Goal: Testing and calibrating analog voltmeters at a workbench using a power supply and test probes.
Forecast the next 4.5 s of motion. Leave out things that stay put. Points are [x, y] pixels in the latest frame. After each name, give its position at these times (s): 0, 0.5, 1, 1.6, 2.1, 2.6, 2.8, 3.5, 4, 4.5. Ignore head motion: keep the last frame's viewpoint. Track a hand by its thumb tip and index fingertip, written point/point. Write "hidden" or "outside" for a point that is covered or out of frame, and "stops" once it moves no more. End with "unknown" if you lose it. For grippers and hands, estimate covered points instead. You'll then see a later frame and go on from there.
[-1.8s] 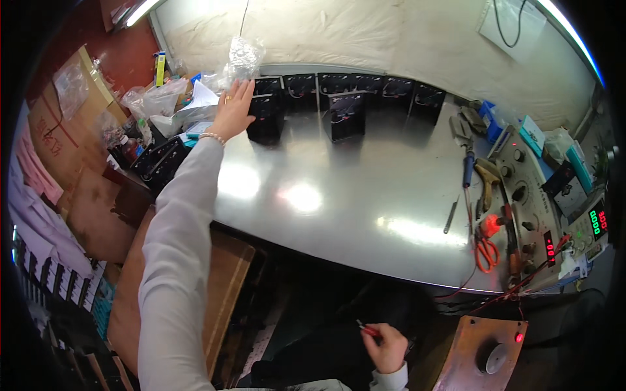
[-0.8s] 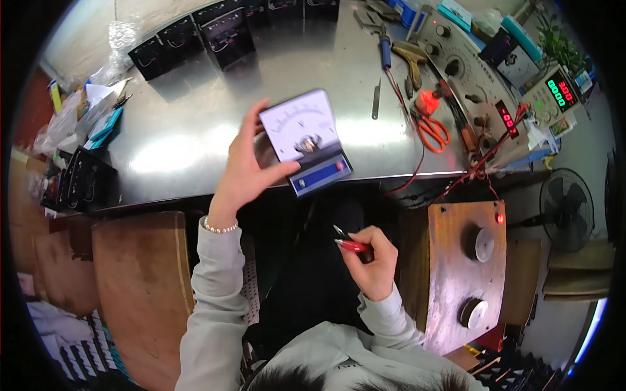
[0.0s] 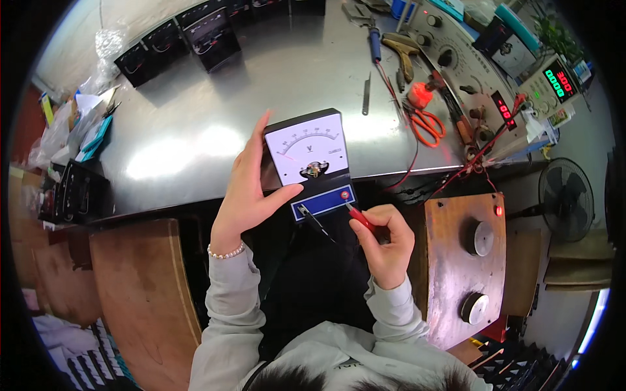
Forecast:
black analog voltmeter with white dial: [309, 162] [305, 163] [307, 182] [485, 300] [484, 299] [487, 303] [491, 291] [305, 161] [299, 162] [495, 225]
red alligator clip test lead: [360, 218] [354, 208] hidden hidden hidden hidden hidden [343, 202] hidden hidden
left hand: [300, 187]/[271, 113] [299, 183]/[270, 107] [323, 221]/[301, 153] [370, 279]/[387, 257] [355, 301]/[370, 276] [351, 299]/[366, 274] [358, 287]/[370, 258] [305, 187]/[273, 112] [320, 193]/[272, 137] [336, 261]/[329, 269]
right hand: [353, 221]/[365, 217] [346, 213]/[360, 205] [308, 232]/[381, 178] [473, 297]/[496, 317] [471, 296]/[496, 316] [472, 299]/[494, 316] [471, 285]/[502, 300] [330, 206]/[359, 168] [317, 214]/[362, 148] [480, 227]/[507, 240]

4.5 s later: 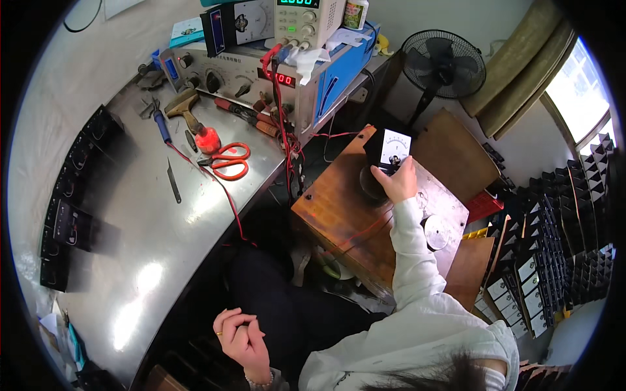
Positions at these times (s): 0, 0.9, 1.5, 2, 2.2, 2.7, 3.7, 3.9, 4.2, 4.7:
black analog voltmeter with white dial: [388, 152] [197, 263] [177, 259] [179, 258] [184, 259] [183, 253] hidden hidden hidden hidden
black analog voltmeter with white dial: [74, 227] [74, 227] [74, 227] [74, 227] [74, 227] [74, 227] [74, 227] [74, 227] [75, 220] [163, 253]
red alligator clip test lead: hidden hidden [229, 269] [235, 267] [240, 269] [244, 279] [250, 296] [251, 296] [268, 298] [274, 285]
black alligator clip test lead: hidden hidden [209, 299] [210, 298] [215, 299] hidden hidden [241, 301] [259, 301] [268, 289]
left hand: [256, 318]/[256, 327] [214, 298]/[156, 294] [190, 277]/[129, 243] [192, 276]/[131, 241] [196, 278]/[137, 243] [196, 270]/[136, 249] unknown
right hand: [370, 171]/[408, 155] [229, 289]/[212, 231] [231, 277]/[232, 262] [234, 275]/[240, 264] [240, 278]/[245, 266] [259, 249]/[264, 243] [243, 305]/[240, 298] [246, 306]/[241, 296] [264, 305]/[262, 296] [265, 295]/[266, 285]

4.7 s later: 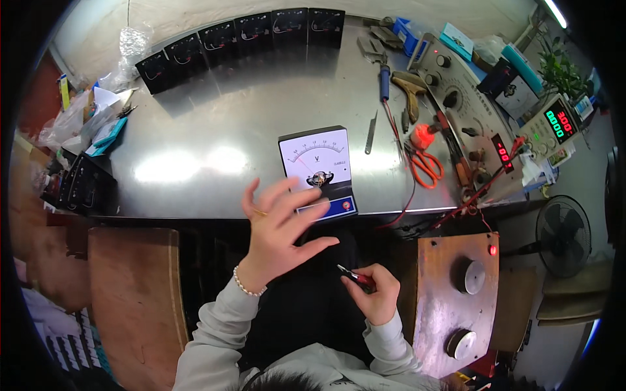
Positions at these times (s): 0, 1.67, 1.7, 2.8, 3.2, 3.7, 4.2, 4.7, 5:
black analog voltmeter with white dial: [318, 173] [324, 193] [324, 193] [474, 338] [474, 337] [473, 337] [478, 318] [309, 198] [311, 198]
red alligator clip test lead: [362, 280] [363, 241] [362, 239] hidden hidden hidden hidden [339, 245] [345, 248]
black alligator clip test lead: [353, 278] [320, 247] [319, 247] hidden hidden hidden hidden [306, 252] [308, 253]
left hand: [319, 222]/[321, 199] [315, 215]/[295, 142] [316, 215]/[296, 141] [356, 324]/[377, 302] [352, 323]/[371, 299] [342, 324]/[365, 298] [349, 307]/[369, 279] [300, 222]/[279, 154] [301, 222]/[278, 155]
right hand: [346, 279]/[357, 274] [339, 245]/[372, 212] [330, 245]/[375, 202] [459, 333]/[482, 356] [458, 333]/[481, 356] [458, 334]/[482, 353] [455, 316]/[488, 327] [319, 240]/[366, 200] [337, 253]/[375, 220]

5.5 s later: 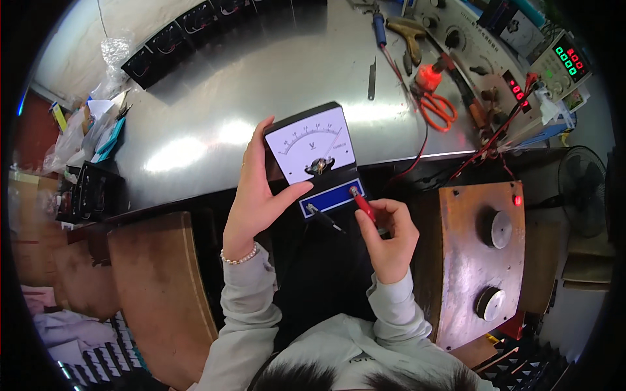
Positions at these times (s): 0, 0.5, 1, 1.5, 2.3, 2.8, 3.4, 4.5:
black analog voltmeter with white dial: [314, 158] [313, 160] [178, 266] [184, 388] outside hidden hidden hidden
black analog voltmeter with white dial: [141, 67] [141, 67] [141, 67] [141, 67] [141, 67] [141, 67] [138, 86] [264, 137]
black analog voltmeter with white dial: [169, 44] [169, 44] [169, 44] [169, 44] [169, 44] [166, 45] [167, 70] [245, 41]
black analog voltmeter with white dial: [200, 23] [200, 23] [200, 23] [200, 23] [200, 23] [200, 23] [202, 50] [295, 23]
red alligator clip test lead: [364, 205] [362, 208] [317, 279] [336, 243] [346, 237] [360, 235] [366, 235] [370, 253]
black alligator clip test lead: [322, 217] [320, 218] [303, 280] [323, 241] [333, 234] hidden hidden [359, 248]
left hand: [309, 186]/[274, 118] [310, 187]/[283, 133] [197, 297]/[142, 283] [169, 390]/[166, 382] [133, 325]/[103, 312] [189, 45]/[144, 74] [194, 72]/[156, 89] [280, 149]/[224, 102]
right hand: [356, 215]/[374, 202] [361, 213]/[373, 213] [308, 282]/[308, 275] [318, 248]/[322, 240] [331, 240]/[336, 233] [348, 234]/[354, 228] [355, 234]/[361, 229] [352, 253]/[363, 246]

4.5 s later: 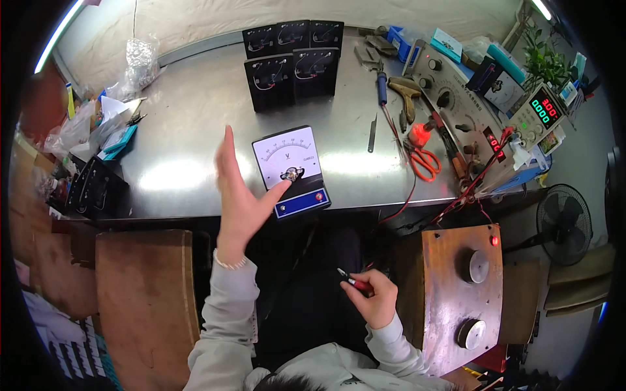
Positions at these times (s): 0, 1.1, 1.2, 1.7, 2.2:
black analog voltmeter with white dial: [291, 172] [323, 189] [323, 189] [329, 192] [489, 328]
red alligator clip test lead: [360, 284] [354, 230] [355, 231] [358, 232] hidden
black alligator clip test lead: [350, 280] [317, 241] [317, 241] [319, 241] hidden
left hand: [292, 186]/[252, 135] [306, 209]/[292, 145] [307, 210]/[292, 144] [311, 216]/[295, 153] [368, 298]/[388, 267]
right hand: [343, 284]/[354, 278] [352, 234]/[363, 233] [350, 236]/[361, 233] [326, 240]/[371, 196] [464, 322]/[491, 335]

